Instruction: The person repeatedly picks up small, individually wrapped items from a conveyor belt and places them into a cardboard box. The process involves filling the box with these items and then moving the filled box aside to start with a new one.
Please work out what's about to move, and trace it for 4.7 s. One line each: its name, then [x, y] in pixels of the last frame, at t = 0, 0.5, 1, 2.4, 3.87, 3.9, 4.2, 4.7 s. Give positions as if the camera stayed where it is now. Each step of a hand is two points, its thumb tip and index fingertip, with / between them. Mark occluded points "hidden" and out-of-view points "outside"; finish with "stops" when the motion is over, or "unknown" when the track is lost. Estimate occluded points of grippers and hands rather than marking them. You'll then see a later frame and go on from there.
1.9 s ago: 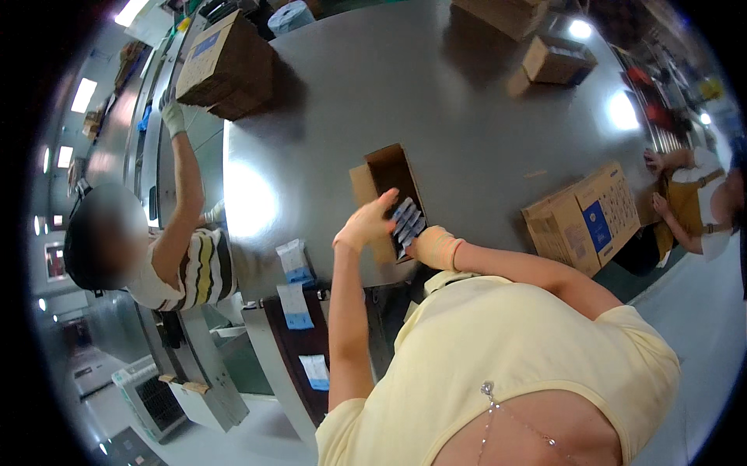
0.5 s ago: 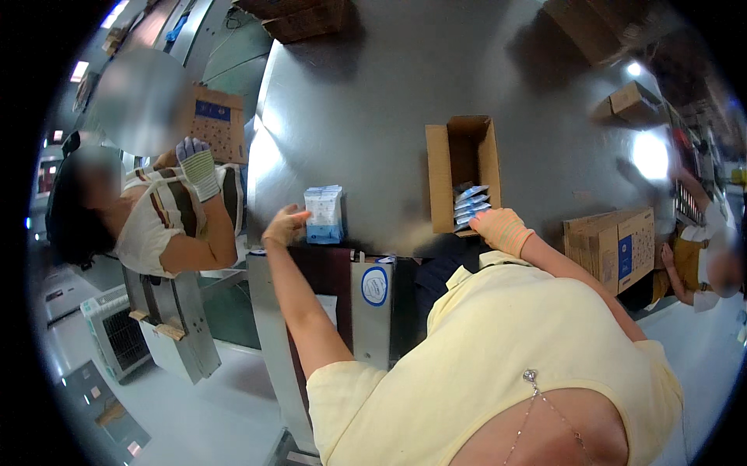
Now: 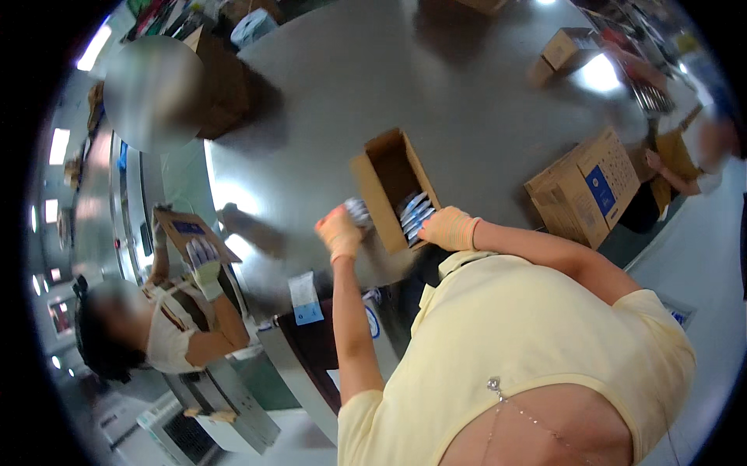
brown cardboard box with blue label: [394, 190] [396, 192] [393, 192] [406, 188] [549, 79] [556, 74] [708, 127] [708, 127]
brown cardboard box with blue label: [591, 185] [591, 185] [591, 185] [591, 185] [591, 185] [591, 185] [588, 178] [597, 171]
bunch of blue and white packets: [416, 217] [416, 217] [416, 217] [416, 217] [560, 90] [571, 85] hidden hidden
bunch of blue and white packets: [356, 214] [395, 191] [414, 196] [413, 196] [562, 78] [573, 74] hidden hidden
bunch of blue and white packets: [305, 298] [305, 298] [305, 298] [312, 260] [579, 67] [588, 63] hidden hidden
left hand: [361, 227]/[347, 214] [397, 212]/[381, 183] [406, 200]/[404, 183] [328, 263]/[314, 258] [415, 195]/[404, 176] [426, 189]/[416, 169] [551, 166]/[550, 144] [578, 185]/[567, 151]
right hand: [438, 238]/[431, 235] [430, 246]/[423, 242] [433, 237]/[429, 237] [443, 234]/[438, 232] [542, 110]/[545, 105] [560, 103]/[564, 98] [610, 192]/[607, 201] [597, 222]/[611, 229]

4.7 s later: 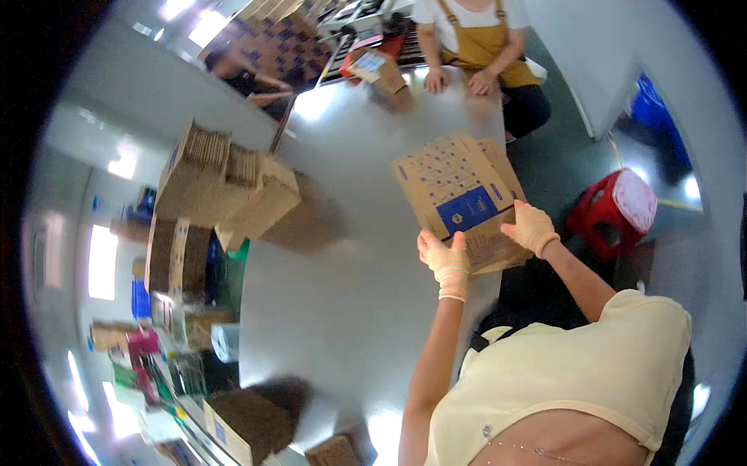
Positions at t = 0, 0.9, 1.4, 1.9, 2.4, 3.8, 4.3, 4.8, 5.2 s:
brown cardboard box with blue label: [459, 198] [502, 265] [513, 269] [481, 267] [494, 290] [475, 275] stops
left hand: [459, 237]/[426, 231] [523, 328]/[517, 345] [519, 272]/[514, 283] [494, 302]/[487, 302] [498, 303]/[497, 317] [551, 330]/[545, 340] [572, 330]/[566, 349] stops
right hand: [504, 227]/[520, 206] [544, 223]/[527, 240] [527, 233]/[517, 246] [543, 214]/[532, 225] [556, 259]/[554, 256] [535, 243]/[534, 245] [537, 247]/[535, 247] [534, 250]/[531, 251] [535, 253]/[531, 253]

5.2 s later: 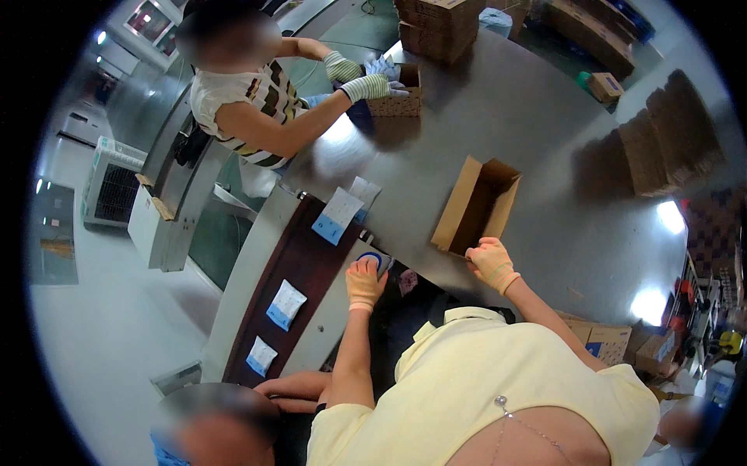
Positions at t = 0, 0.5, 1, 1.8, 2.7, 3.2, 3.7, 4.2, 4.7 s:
left hand: [385, 275]/[374, 262] [385, 275]/[375, 263] [385, 274]/[373, 262] [385, 275]/[373, 263] [385, 275]/[374, 261] [386, 274]/[376, 262] [387, 274]/[377, 262] [347, 253]/[342, 245] [301, 204]/[300, 203]

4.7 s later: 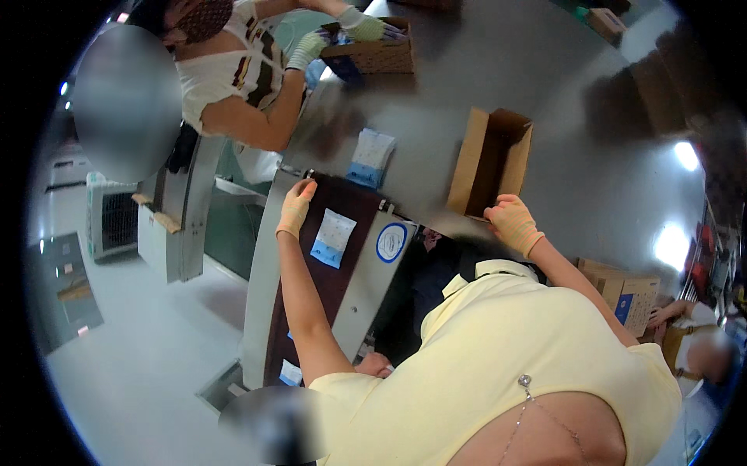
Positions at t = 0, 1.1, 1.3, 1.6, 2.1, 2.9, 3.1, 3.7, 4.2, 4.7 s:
brown cardboard box with blue label: [491, 164] [490, 159] [484, 156] [479, 152] [481, 166] [488, 167] [493, 173] [494, 173] [484, 168] [491, 167]
bunch of blue and white packets: [371, 158] [444, 143] [483, 122] [496, 174] [488, 188] [484, 210] [490, 200] stops
bunch of blue and white packets: hidden hidden hidden [374, 160] [374, 160] [374, 160] [374, 160] [374, 160] [419, 167] [512, 151]
left hand: [313, 183]/[311, 180] [424, 150]/[423, 136] [468, 131]/[469, 114] [487, 196]/[481, 162] [482, 199]/[482, 172] [501, 198]/[498, 193] [423, 193]/[425, 177] [352, 153]/[350, 148] [436, 171]/[436, 166] [508, 164]/[501, 125]
right hand: [493, 224]/[492, 221] [494, 220]/[490, 217] [486, 220]/[481, 212] [478, 225]/[475, 221] [481, 235]/[480, 234] [483, 227]/[480, 224] [489, 229]/[486, 227] [493, 229]/[491, 228] [488, 227]/[487, 226] [488, 225]/[485, 221]

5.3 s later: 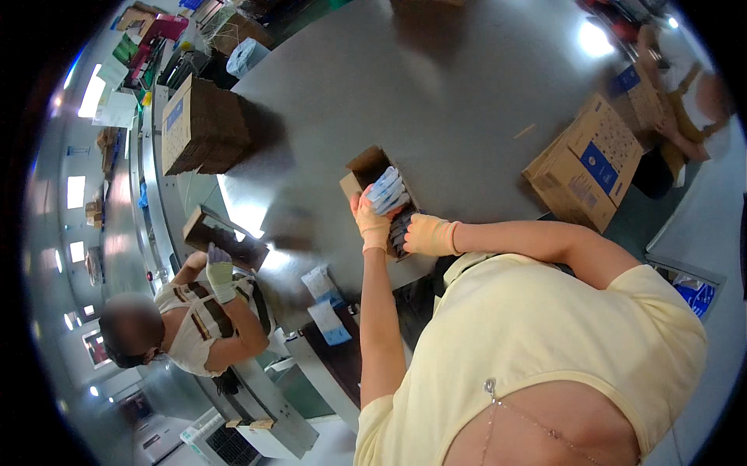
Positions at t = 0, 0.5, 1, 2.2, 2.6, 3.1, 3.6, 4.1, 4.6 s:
brown cardboard box with blue label: [381, 200] [379, 205] [346, 228] [360, 211] [372, 206] [430, 132] [665, 56] [665, 56] hidden
brown cardboard box with blue label: [588, 161] [588, 161] [588, 161] [588, 161] [588, 161] [588, 161] [598, 158] [594, 153] [537, 127]
bunch of blue and white packets: [400, 233] [400, 233] [400, 233] [400, 233] [400, 233] [430, 169] hidden hidden hidden
bunch of blue and white packets: [389, 191] [392, 193] [404, 198] [395, 203] [395, 203] [429, 146] hidden hidden hidden
bunch of blue and white packets: [321, 284] [321, 284] [321, 284] [325, 215] [374, 179] [428, 120] hidden hidden hidden
left hand: [401, 204]/[381, 185] [384, 168]/[376, 155] [404, 201]/[397, 187] [342, 217]/[326, 212] [381, 200]/[351, 178] [377, 221]/[359, 213] [522, 162]/[524, 141] [569, 167]/[552, 138] [515, 168]/[523, 161]
right hand: [423, 247]/[420, 246] [426, 244]/[421, 241] [430, 233]/[427, 232] [430, 242]/[426, 241] [430, 243]/[427, 243] [438, 195]/[443, 196] [617, 151]/[626, 150] [598, 200]/[618, 205] [594, 172]/[616, 135]

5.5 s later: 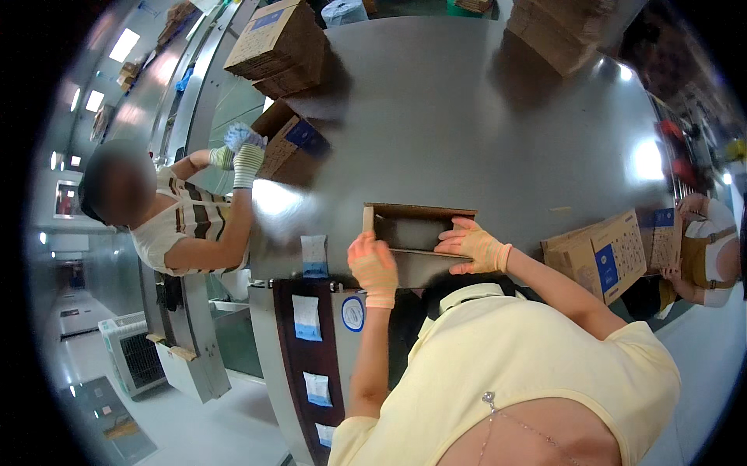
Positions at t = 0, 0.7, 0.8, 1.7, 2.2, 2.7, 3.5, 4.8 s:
brown cardboard box with blue label: [420, 233] [411, 184] [431, 198] [409, 211] [421, 206] [424, 198] stops
left hand: [378, 242]/[373, 233] [392, 199]/[391, 203] [398, 212]/[405, 216] [396, 223]/[382, 205] [397, 236]/[384, 222] [375, 303]/[361, 284] stops
right hand: [452, 264]/[439, 250] [482, 238]/[475, 211] [476, 250]/[461, 236] [439, 267]/[437, 266] [450, 255]/[448, 253] [440, 257]/[437, 251] stops

